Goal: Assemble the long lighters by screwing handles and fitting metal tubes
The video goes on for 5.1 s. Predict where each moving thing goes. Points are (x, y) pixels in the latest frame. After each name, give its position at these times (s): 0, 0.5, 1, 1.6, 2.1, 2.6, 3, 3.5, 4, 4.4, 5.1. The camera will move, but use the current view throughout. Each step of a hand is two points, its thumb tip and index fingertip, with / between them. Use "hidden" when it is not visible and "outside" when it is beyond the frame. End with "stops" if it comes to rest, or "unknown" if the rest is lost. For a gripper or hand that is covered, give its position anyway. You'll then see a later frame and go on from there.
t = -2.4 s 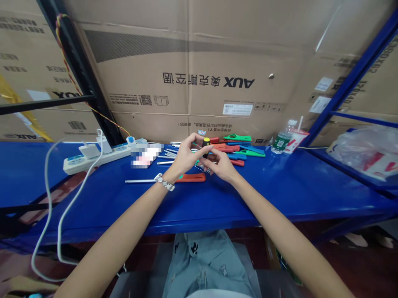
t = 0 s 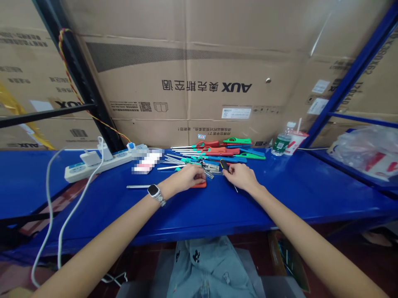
black and yellow screwdriver: (227, 172) (223, 171) hidden hidden hidden hidden (216, 172) stops
orange long lighter: (194, 185) (197, 179) (194, 162) (202, 169) (207, 164) (201, 159) (203, 187) (199, 189) (203, 190) (203, 191) (202, 194)
teal plastic collar: hidden hidden (173, 171) (189, 179) (192, 170) (185, 150) (186, 156) (188, 163) (190, 162) (185, 149) (178, 140)
left hand: (206, 180)/(204, 183) (206, 173)/(205, 176) (201, 143)/(198, 148) (190, 161)/(191, 164) (184, 150)/(185, 156) (177, 140)/(183, 145) (188, 147)/(186, 158) (184, 145)/(187, 157) (190, 150)/(190, 161) (187, 141)/(186, 147) (179, 134)/(176, 144)
right hand: (224, 172)/(231, 178) (212, 171)/(215, 168) (206, 151)/(204, 151) (214, 154)/(213, 156) (222, 154)/(219, 154) (209, 158)/(217, 161) (186, 162)/(189, 168) (183, 162)/(184, 169) (187, 156)/(187, 167) (188, 157)/(188, 168) (187, 159)/(189, 170)

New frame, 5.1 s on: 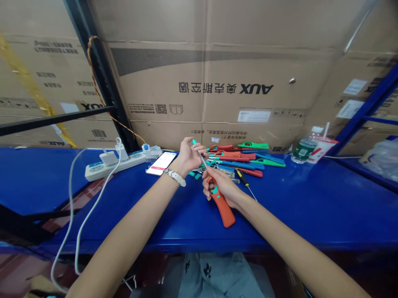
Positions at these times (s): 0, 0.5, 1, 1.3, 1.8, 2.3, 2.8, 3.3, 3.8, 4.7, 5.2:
orange long lighter: (221, 203) (225, 201) (227, 174) (219, 173) (212, 164) (215, 166) (212, 168) (210, 166) (211, 165) (225, 157) (247, 142)
teal plastic collar: (194, 142) (182, 133) (195, 162) hidden hidden hidden hidden hidden hidden hidden hidden
left hand: (195, 137)/(191, 147) (183, 128)/(184, 135) (205, 161)/(203, 159) (213, 155)/(214, 157) (207, 152)/(207, 159) (206, 152)/(205, 159) (200, 151)/(199, 158) (198, 150)/(197, 156) (199, 150)/(198, 156) (215, 145)/(215, 151) (242, 136)/(237, 138)
right hand: (204, 164)/(205, 175) (208, 163)/(208, 174) (212, 154)/(209, 156) (207, 154)/(201, 154) (213, 162)/(208, 165) (218, 156)/(212, 158) (214, 154)/(211, 156) (213, 161)/(208, 149) (211, 160)/(209, 148) (224, 163)/(216, 153) (253, 147)/(244, 139)

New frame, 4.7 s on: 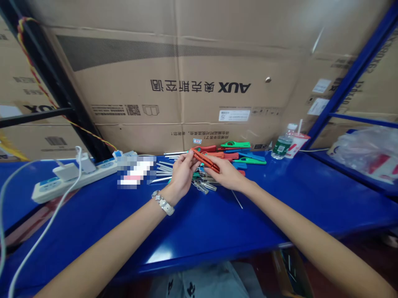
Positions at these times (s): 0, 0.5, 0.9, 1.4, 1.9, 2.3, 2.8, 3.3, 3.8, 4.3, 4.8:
black and yellow screwdriver: (234, 194) (234, 194) (234, 194) (234, 194) (234, 194) (234, 194) (234, 194) (231, 188) (228, 183) (227, 174) (222, 162)
orange long lighter: (206, 161) (229, 142) (229, 141) hidden hidden hidden hidden hidden hidden hidden hidden
orange long lighter: hidden hidden hidden hidden (213, 146) (212, 147) (203, 142) (195, 195) (204, 198) (203, 199) (200, 196)
left hand: (195, 149)/(195, 155) (223, 137)/(219, 139) (221, 142)/(222, 142) (213, 146)/(213, 146) (203, 156)/(205, 153) (204, 154)/(205, 152) (198, 143)/(199, 143) (186, 188)/(192, 190) (215, 200)/(211, 193) (215, 199)/(209, 196) (214, 198)/(210, 193)
right hand: (205, 167)/(197, 157) (235, 147)/(226, 139) (237, 143)/(230, 137) (232, 148)/(226, 142) (216, 155)/(215, 153) (211, 155)/(213, 153) (208, 146)/(205, 144) (203, 200)/(200, 192) (225, 177)/(221, 175) (220, 173)/(225, 176) (215, 164)/(221, 164)

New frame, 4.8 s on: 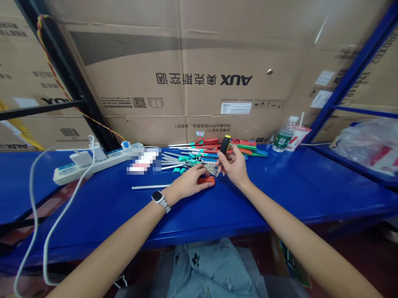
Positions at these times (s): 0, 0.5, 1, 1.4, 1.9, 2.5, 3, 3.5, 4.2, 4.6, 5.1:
black and yellow screwdriver: (223, 151) (218, 154) (216, 155) (217, 157) (214, 155) stops
orange long lighter: (202, 180) (202, 182) (201, 183) (201, 183) (199, 183) (200, 183) (191, 191) stops
left hand: (215, 184)/(211, 180) (214, 184)/(208, 182) (213, 185)/(208, 182) (213, 184)/(209, 183) (213, 185)/(207, 183) (212, 184)/(208, 183) (211, 147)/(214, 143) (219, 145)/(215, 142) (218, 146)/(218, 147) (216, 146)/(216, 149) (216, 151)/(214, 149)
right hand: (216, 152)/(222, 153) (210, 159)/(216, 156) (209, 161)/(213, 158) (205, 164)/(214, 163) (202, 160)/(211, 162) (202, 161)/(213, 160) (208, 161)/(206, 165) (202, 163)/(213, 165) (204, 164)/(206, 166) stops

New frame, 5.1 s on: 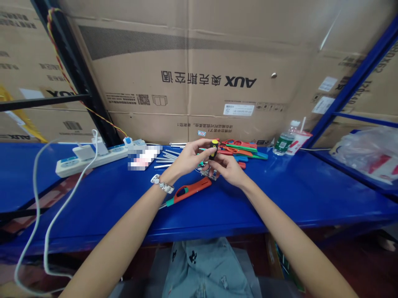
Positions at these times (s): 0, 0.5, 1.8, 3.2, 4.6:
black and yellow screwdriver: (213, 152) (211, 152) (211, 151) (230, 163) hidden
orange long lighter: (192, 190) (192, 190) (192, 190) (192, 190) (203, 169)
teal plastic collar: (170, 203) (170, 203) (170, 203) (170, 203) (194, 191)
left hand: (218, 150)/(216, 149) (217, 152)/(213, 151) (216, 152)/(215, 147) (209, 173)/(209, 174) (208, 144)/(205, 148)
right hand: (206, 163)/(207, 163) (203, 164)/(205, 164) (204, 162)/(206, 162) (224, 162)/(231, 171) (208, 148)/(209, 151)

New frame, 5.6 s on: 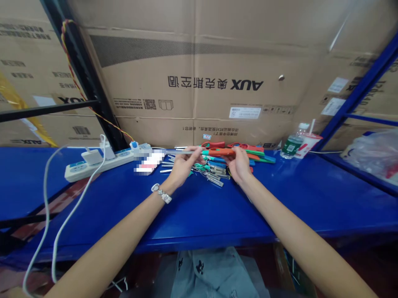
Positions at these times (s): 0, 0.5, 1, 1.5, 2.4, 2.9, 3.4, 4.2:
orange long lighter: (219, 152) (215, 188) (222, 197) (221, 193) (220, 201) (219, 198) (217, 199) (228, 189)
teal plastic collar: (205, 152) (199, 159) (202, 163) (205, 158) (187, 144) (189, 141) (182, 140) (178, 141)
left hand: (202, 151)/(203, 149) (201, 145)/(199, 157) (204, 146)/(206, 160) (207, 148)/(209, 156) (188, 136)/(185, 147) (188, 138)/(192, 143) (184, 134)/(181, 142) (182, 133)/(180, 141)
right hand: (231, 145)/(234, 149) (195, 163)/(198, 171) (198, 163)/(200, 173) (203, 155)/(203, 168) (199, 165)/(200, 175) (200, 163)/(202, 173) (197, 165)/(199, 174) (212, 156)/(211, 165)

